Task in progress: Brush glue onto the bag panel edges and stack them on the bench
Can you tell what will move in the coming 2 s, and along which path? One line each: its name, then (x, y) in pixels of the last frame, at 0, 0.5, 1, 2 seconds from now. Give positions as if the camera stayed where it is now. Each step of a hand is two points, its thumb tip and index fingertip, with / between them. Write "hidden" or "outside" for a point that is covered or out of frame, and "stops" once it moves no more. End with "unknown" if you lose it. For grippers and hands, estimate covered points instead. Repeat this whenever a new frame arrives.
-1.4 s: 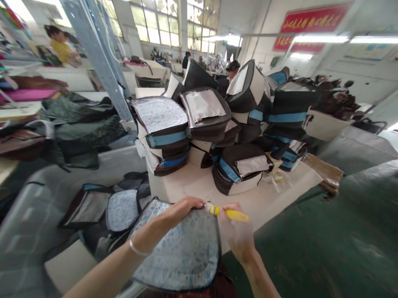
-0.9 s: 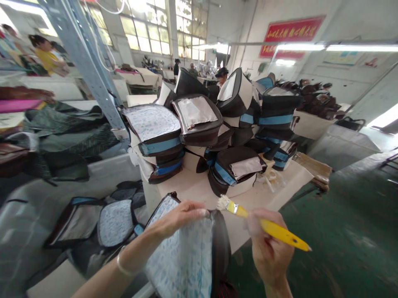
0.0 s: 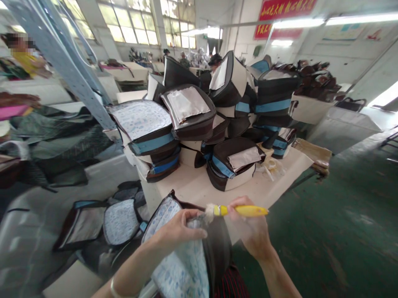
yellow-handled glue brush: (236, 211) (246, 206) (249, 202) (195, 220)
black bag with floral lining: (185, 251) (187, 250) (192, 248) (173, 255)
left hand: (208, 236)/(209, 224) (203, 236)/(206, 225) (169, 230)/(170, 221) (144, 224)/(155, 215)
right hand: (231, 211)/(232, 216) (237, 204)/(237, 209) (246, 197)/(246, 198) (191, 217)/(187, 218)

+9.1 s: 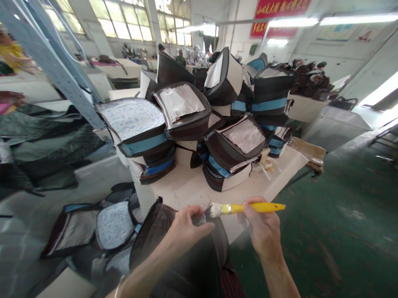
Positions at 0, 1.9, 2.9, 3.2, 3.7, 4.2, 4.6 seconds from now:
yellow-handled glue brush: (246, 208) (201, 207) (244, 209) (210, 209) (228, 203) (217, 205) (214, 207)
black bag with maroon panel: (180, 252) (180, 253) (173, 254) (164, 261) (161, 260) (167, 262) (164, 265)
left hand: (214, 225)/(207, 223) (152, 215)/(160, 207) (208, 216)/(208, 215) (196, 213)/(198, 213) (204, 215)/(198, 217) (200, 231)/(201, 221) (199, 232)/(197, 219)
right hand: (245, 205)/(246, 206) (195, 209)/(191, 208) (242, 205)/(242, 208) (207, 208)/(208, 211) (225, 201)/(227, 203) (216, 202)/(218, 204) (209, 206)/(211, 209)

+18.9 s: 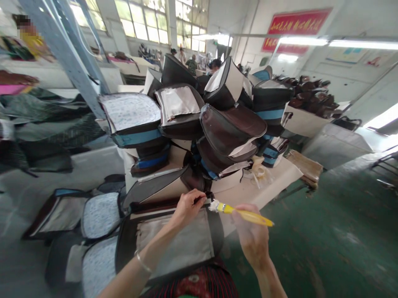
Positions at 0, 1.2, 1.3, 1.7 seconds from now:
left hand: (205, 198)/(208, 200) (216, 214)/(213, 214) (215, 216)/(211, 215) (210, 231)/(205, 230)
right hand: (235, 213)/(236, 212) (241, 205)/(240, 206) (236, 209)/(235, 209) (237, 207)/(236, 209)

